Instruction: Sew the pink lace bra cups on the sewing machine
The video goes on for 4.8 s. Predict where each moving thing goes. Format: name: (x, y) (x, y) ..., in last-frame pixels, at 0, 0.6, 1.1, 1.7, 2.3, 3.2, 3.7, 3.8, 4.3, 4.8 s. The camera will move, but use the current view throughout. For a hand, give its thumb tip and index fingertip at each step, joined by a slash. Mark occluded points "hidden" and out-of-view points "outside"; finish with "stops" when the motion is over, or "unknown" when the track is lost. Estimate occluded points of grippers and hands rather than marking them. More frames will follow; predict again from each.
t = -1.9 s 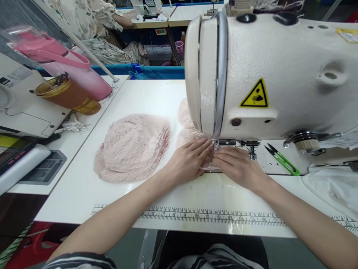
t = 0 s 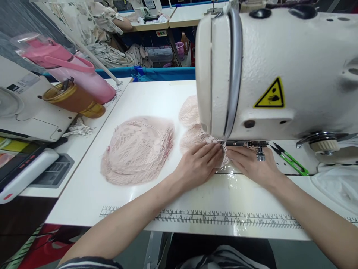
pink lace bra cup: (201, 142) (202, 141) (200, 140) (201, 139) (200, 138) (199, 135) (197, 133) stops
left hand: (218, 163)/(224, 151) (212, 161)/(219, 151) (213, 161)/(221, 152) (212, 162)/(222, 155) (213, 159)/(220, 150) (214, 157)/(219, 147) stops
right hand: (233, 155)/(223, 153) (230, 154)/(227, 155) (227, 160)/(221, 163) (223, 162)/(216, 163) (226, 158)/(217, 162) (229, 151)/(226, 153) (229, 148)/(227, 149) (229, 149)/(225, 151) (227, 156)/(221, 152) (226, 157)/(220, 151)

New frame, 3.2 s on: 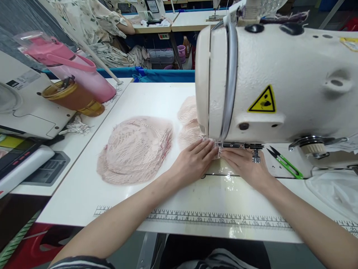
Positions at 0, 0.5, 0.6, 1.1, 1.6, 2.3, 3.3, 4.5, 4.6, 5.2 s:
pink lace bra cup: (135, 149) (135, 149) (135, 149) (135, 149) (135, 149) (135, 149) (140, 151) (211, 187) (209, 181) (206, 179)
left hand: (211, 159)/(217, 149) (212, 158)/(217, 148) (212, 158)/(217, 148) (213, 159)/(217, 149) (213, 159)/(217, 149) (214, 158)/(216, 146) (150, 150)/(148, 154) (204, 155)/(202, 159) (206, 153)/(204, 153) (222, 170)/(222, 154)
right hand: (227, 153)/(223, 155) (226, 150)/(224, 151) (226, 151)/(223, 153) (224, 158)/(218, 154) (223, 159)/(217, 153) (224, 158)/(219, 150) (230, 156)/(231, 159) (235, 148)/(229, 151) (237, 147)/(231, 151) (233, 154)/(222, 150)

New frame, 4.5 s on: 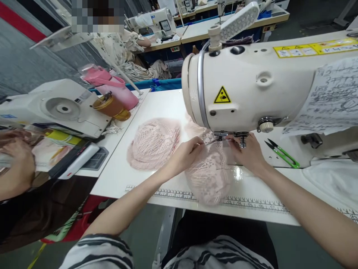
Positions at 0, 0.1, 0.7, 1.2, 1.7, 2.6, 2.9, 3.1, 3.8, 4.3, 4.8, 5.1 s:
pink lace bra cup: (209, 172) (208, 168) (206, 166) (204, 165) (204, 164) (205, 159) (204, 159) (205, 152) (206, 149) (204, 151) stops
left hand: (203, 145)/(202, 149) (205, 144)/(204, 145) (219, 158)/(220, 146) (218, 157)/(220, 145) (218, 158)/(220, 144) (215, 194)/(208, 186) (199, 185)/(202, 186) (192, 162)/(188, 173) (215, 173)/(209, 162) (211, 159)/(209, 166) (211, 158)/(212, 160) (215, 166)/(220, 150)
right hand: (231, 140)/(227, 143) (233, 139)/(229, 144) (230, 146)/(222, 143) (229, 146)/(221, 143) (229, 146)/(220, 143) (235, 149)/(226, 154) (232, 155)/(224, 160) (224, 164)/(218, 159) (225, 157)/(222, 161) (228, 164)/(218, 159) (223, 158)/(218, 163) (224, 159)/(219, 161)

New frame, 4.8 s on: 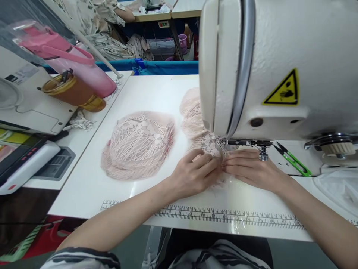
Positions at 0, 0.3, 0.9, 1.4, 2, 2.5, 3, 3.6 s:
pink lace bra cup: (208, 155) (206, 155) (206, 155) (207, 153) (203, 152) (200, 150) (200, 148) (203, 147)
left hand: (217, 167)/(218, 169) (220, 174)/(225, 156) (220, 171)/(225, 154) (223, 168)/(228, 153) (216, 166)/(221, 161) (206, 160)/(216, 154) (209, 158)/(215, 152) (215, 159)/(222, 147)
right hand: (232, 168)/(225, 172) (233, 168)/(225, 170) (232, 165)/(226, 168) (233, 159)/(232, 160) (229, 163)/(225, 167) (227, 161)/(220, 166) (226, 158)/(220, 160) (232, 153)/(222, 154)

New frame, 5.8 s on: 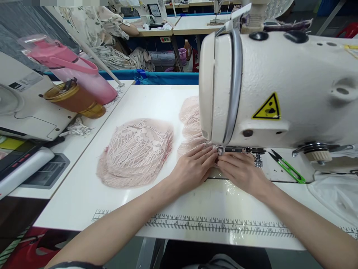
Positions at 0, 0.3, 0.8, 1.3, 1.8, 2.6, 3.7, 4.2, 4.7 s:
left hand: (211, 165)/(219, 155) (213, 164)/(218, 155) (214, 164)/(218, 154) (216, 164)/(221, 155) (213, 165)/(218, 163) (210, 163)/(216, 155) (213, 165)/(219, 155) stops
right hand: (224, 163)/(216, 166) (224, 163)/(217, 165) (227, 159)/(224, 163) (230, 157)/(227, 150) (229, 158)/(225, 156) (225, 164)/(220, 169) (226, 164)/(218, 169) (233, 161)/(225, 165) (229, 159)/(224, 158)

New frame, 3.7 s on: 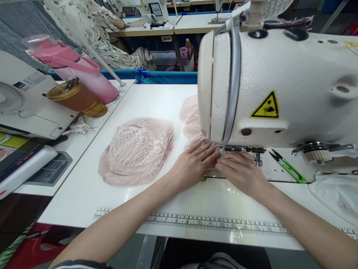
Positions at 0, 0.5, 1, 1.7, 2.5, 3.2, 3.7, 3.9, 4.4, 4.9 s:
pink lace bra cup: (202, 152) (203, 151) (204, 149) (203, 149) (203, 148) (204, 147) (204, 146) (204, 146) (204, 143) (203, 142)
left hand: (212, 164)/(219, 154) (215, 164)/(220, 153) (213, 163)/(220, 153) (210, 164)/(219, 158) (209, 160)/(216, 155) (211, 162)/(217, 154) (212, 162)/(216, 153) (212, 163)/(216, 153) (213, 162)/(217, 151) (213, 161)/(213, 149)
right hand: (226, 164)/(218, 168) (233, 160)/(225, 165) (229, 159)/(224, 157) (227, 165)/(221, 162) (224, 164)/(219, 156) (222, 165)/(219, 158) (222, 165)/(219, 156) (223, 165)/(219, 155) (224, 163)/(220, 153) (229, 156)/(227, 150)

